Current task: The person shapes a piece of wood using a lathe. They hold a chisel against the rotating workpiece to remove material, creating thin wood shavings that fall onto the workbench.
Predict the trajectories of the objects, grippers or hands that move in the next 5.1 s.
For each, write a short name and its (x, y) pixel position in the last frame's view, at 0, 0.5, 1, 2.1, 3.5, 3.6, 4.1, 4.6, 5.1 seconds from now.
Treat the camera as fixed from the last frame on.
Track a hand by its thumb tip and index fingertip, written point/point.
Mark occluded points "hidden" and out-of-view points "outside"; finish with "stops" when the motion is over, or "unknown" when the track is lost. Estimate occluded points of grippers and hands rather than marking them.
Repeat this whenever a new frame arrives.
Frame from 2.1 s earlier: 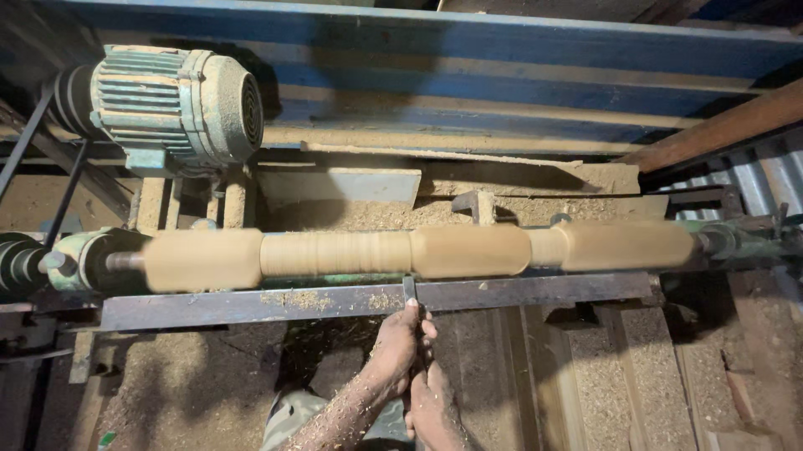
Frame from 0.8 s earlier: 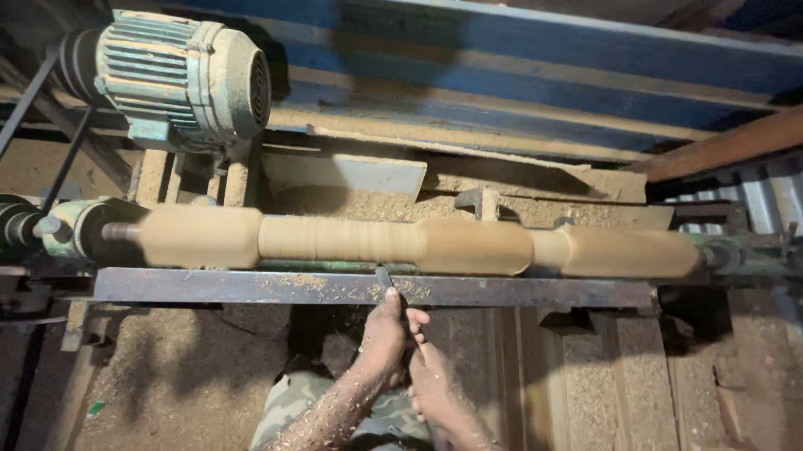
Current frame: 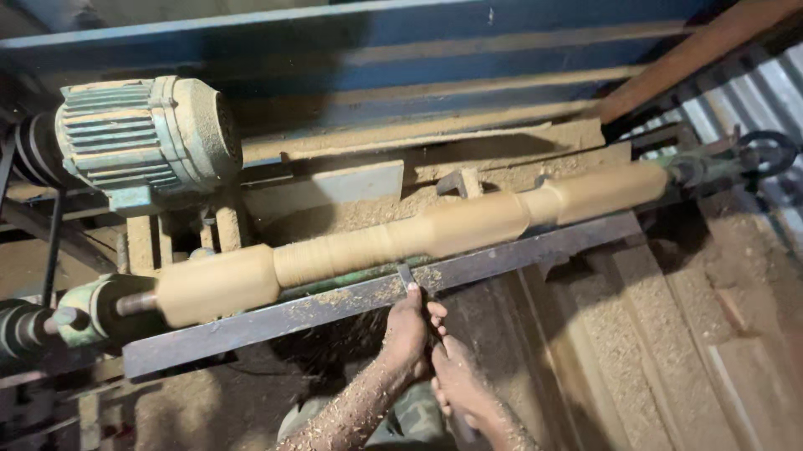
long metal woodturning chisel: (439, 345) (415, 343) (447, 337) (467, 315) (421, 335) (411, 340) (431, 334) (408, 347) (385, 355)
left hand: (410, 286)/(436, 306) (401, 288)/(424, 313) (434, 285)/(455, 305) (426, 277)/(458, 289) (412, 283)/(433, 298) (413, 283)/(432, 302) (398, 284)/(428, 302) (394, 288)/(416, 305) (383, 293)/(399, 323)
right hand: (434, 339)/(428, 353) (416, 347)/(407, 358) (449, 342)/(438, 345) (469, 315)/(466, 333) (420, 338)/(415, 346) (409, 340)/(405, 341) (426, 331)/(429, 348) (405, 344)/(406, 359) (384, 353)/(376, 368)

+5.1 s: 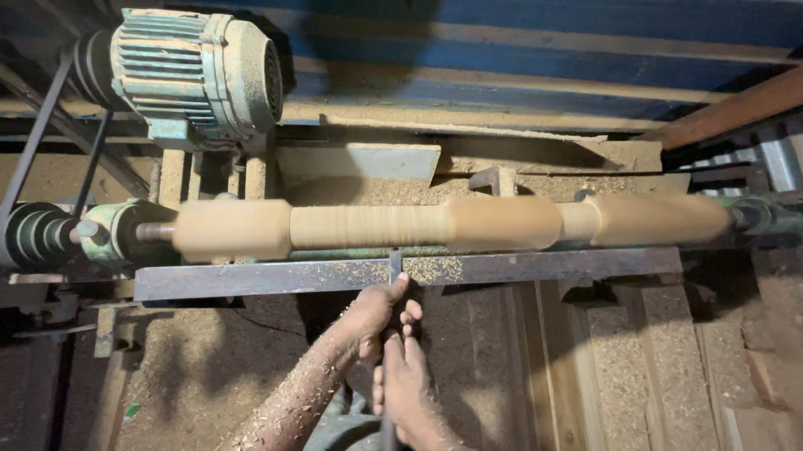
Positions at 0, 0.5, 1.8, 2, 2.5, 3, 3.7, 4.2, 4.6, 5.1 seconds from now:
long metal woodturning chisel: (393, 341) (425, 342) (496, 334) (494, 334) (495, 334) (499, 332) (504, 327) (487, 338) (489, 336) (493, 333)
left hand: (404, 278)/(414, 312) (410, 276)/(430, 304) (483, 275)/(499, 303) (477, 275)/(494, 297) (493, 276)/(504, 301) (487, 272)/(502, 300) (480, 270)/(500, 292) (498, 280)/(507, 300) (491, 277)/(503, 303) (485, 275)/(500, 296)
right hand: (392, 338)/(381, 351) (423, 337)/(418, 349) (497, 331)/(482, 337) (495, 329)/(482, 339) (491, 346)/(485, 349) (501, 330)/(486, 335) (507, 328)/(495, 331) (483, 346)/(474, 354) (490, 343)/(478, 345) (496, 340)/(482, 342)

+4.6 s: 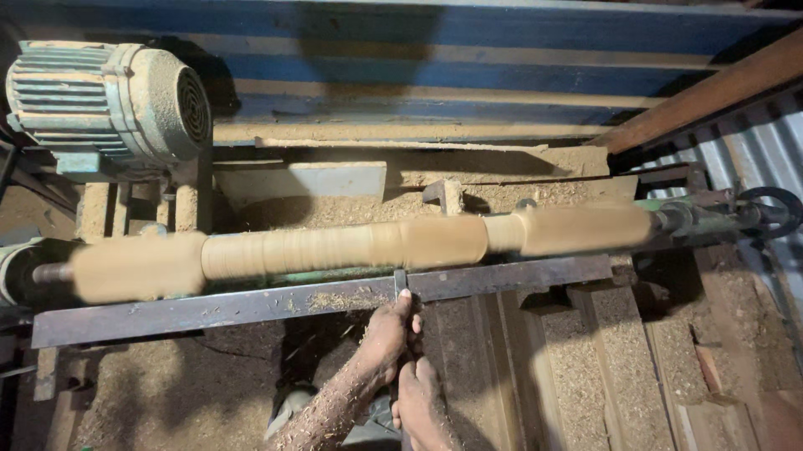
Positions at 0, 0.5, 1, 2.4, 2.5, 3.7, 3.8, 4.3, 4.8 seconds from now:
long metal woodturning chisel: (405, 355) (408, 352) (414, 347) (415, 353) (423, 352) (427, 338) (426, 343) (378, 359) (407, 350)
left hand: (404, 293)/(414, 320) (398, 292)/(413, 312) (390, 288)/(410, 307) (398, 296)/(420, 319) (400, 295)/(425, 316) (393, 289)/(425, 305) (390, 291)/(424, 305) (379, 299)/(401, 329) (375, 295)/(406, 317)
right hand: (408, 361)/(399, 364) (411, 358)/(399, 361) (418, 350)/(411, 361) (418, 357)/(410, 362) (427, 352)/(419, 361) (428, 333)/(423, 346) (425, 331)/(421, 349) (380, 359)/(371, 374) (403, 342)/(395, 360)

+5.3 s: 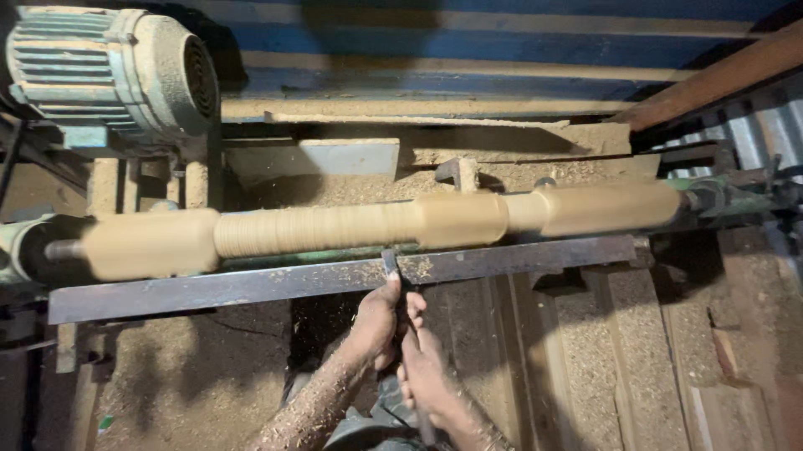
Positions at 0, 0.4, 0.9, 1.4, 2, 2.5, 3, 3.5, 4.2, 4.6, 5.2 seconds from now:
long metal woodturning chisel: (406, 338) (411, 336) (431, 325) (419, 333) (470, 326) (467, 319) (474, 325) (476, 320) (473, 317) (478, 308) (460, 327)
left hand: (390, 276)/(415, 299) (391, 273)/(417, 298) (403, 265)/(431, 287) (423, 274)/(441, 295) (456, 267)/(475, 293) (443, 261)/(466, 285) (468, 265)/(483, 289) (458, 261)/(479, 289) (445, 262)/(467, 284) (439, 256)/(470, 275) (457, 268)/(476, 288)
right hand: (405, 330)/(396, 347) (412, 328)/(403, 344) (433, 310)/(423, 329) (425, 337)/(410, 342) (472, 333)/(464, 318) (470, 325)/(457, 321) (475, 329)/(469, 318) (477, 329)/(464, 319) (475, 317)/(465, 331) (479, 302)/(474, 317) (463, 331)/(452, 332)

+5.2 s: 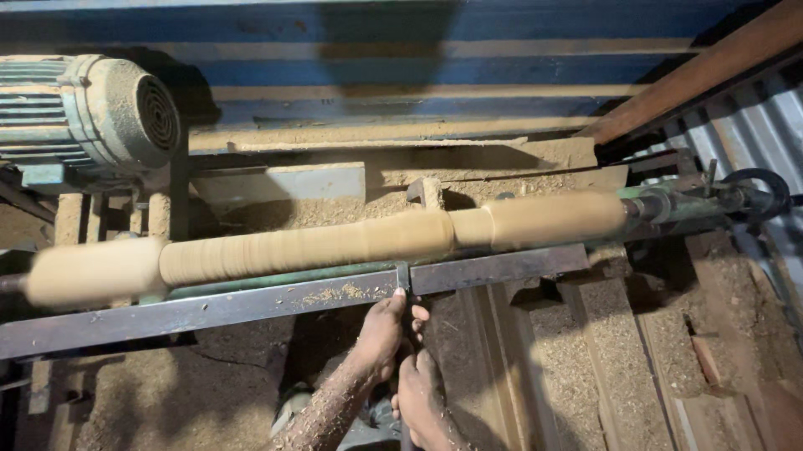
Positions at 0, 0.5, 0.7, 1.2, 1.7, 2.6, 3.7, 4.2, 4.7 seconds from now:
long metal woodturning chisel: (405, 350) (409, 346) (408, 345) (402, 346) (410, 335) (396, 346) (401, 338) (378, 348) (397, 342)
left hand: (399, 290)/(418, 310) (395, 286)/(416, 308) (390, 287)/(413, 309) (378, 290)/(404, 311) (370, 289)/(405, 302) (387, 287)/(407, 312) (363, 291)/(395, 306) (363, 288)/(386, 307) (381, 277)/(405, 303)
right hand: (409, 354)/(402, 354) (413, 343)/(401, 343) (409, 342)/(397, 347) (401, 344)/(394, 355) (409, 326)/(403, 342) (399, 350)/(390, 348) (401, 335)/(397, 352) (383, 354)/(380, 346) (401, 338)/(391, 336)

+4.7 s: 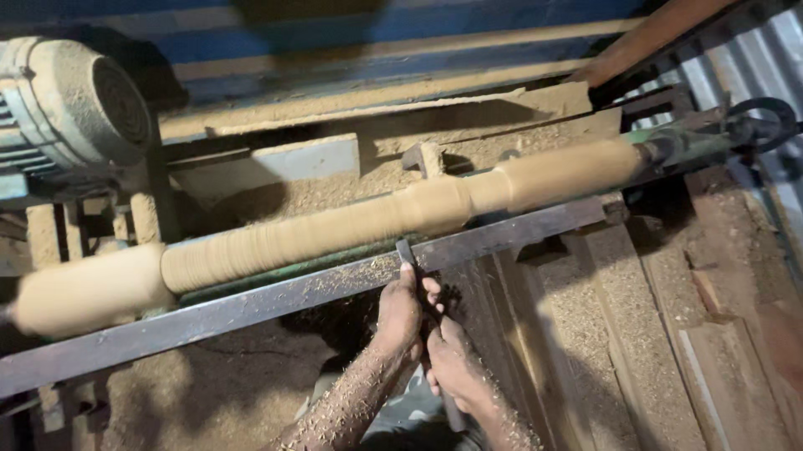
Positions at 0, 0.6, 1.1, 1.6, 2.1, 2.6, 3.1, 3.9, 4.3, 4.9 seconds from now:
long metal woodturning chisel: (429, 328) (463, 324) (477, 316) (466, 318) (468, 318) (478, 314) (483, 313) (476, 317) (468, 319) (464, 320)
left hand: (403, 265)/(433, 288) (447, 268)/(466, 280) (453, 258)/(478, 280) (437, 264)/(462, 284) (448, 260)/(474, 286) (462, 255)/(487, 278) (471, 252)/(497, 277) (448, 260)/(476, 283) (439, 262)/(468, 285) (436, 261)/(470, 283)
right hand: (433, 323)/(420, 323) (465, 328)/(455, 321) (481, 329)/(473, 328) (472, 330)/(467, 332) (472, 332)/(466, 330) (482, 322)/(473, 306) (484, 329)/(479, 325) (482, 327)/(473, 321) (474, 328)/(464, 323) (471, 329)/(465, 313)

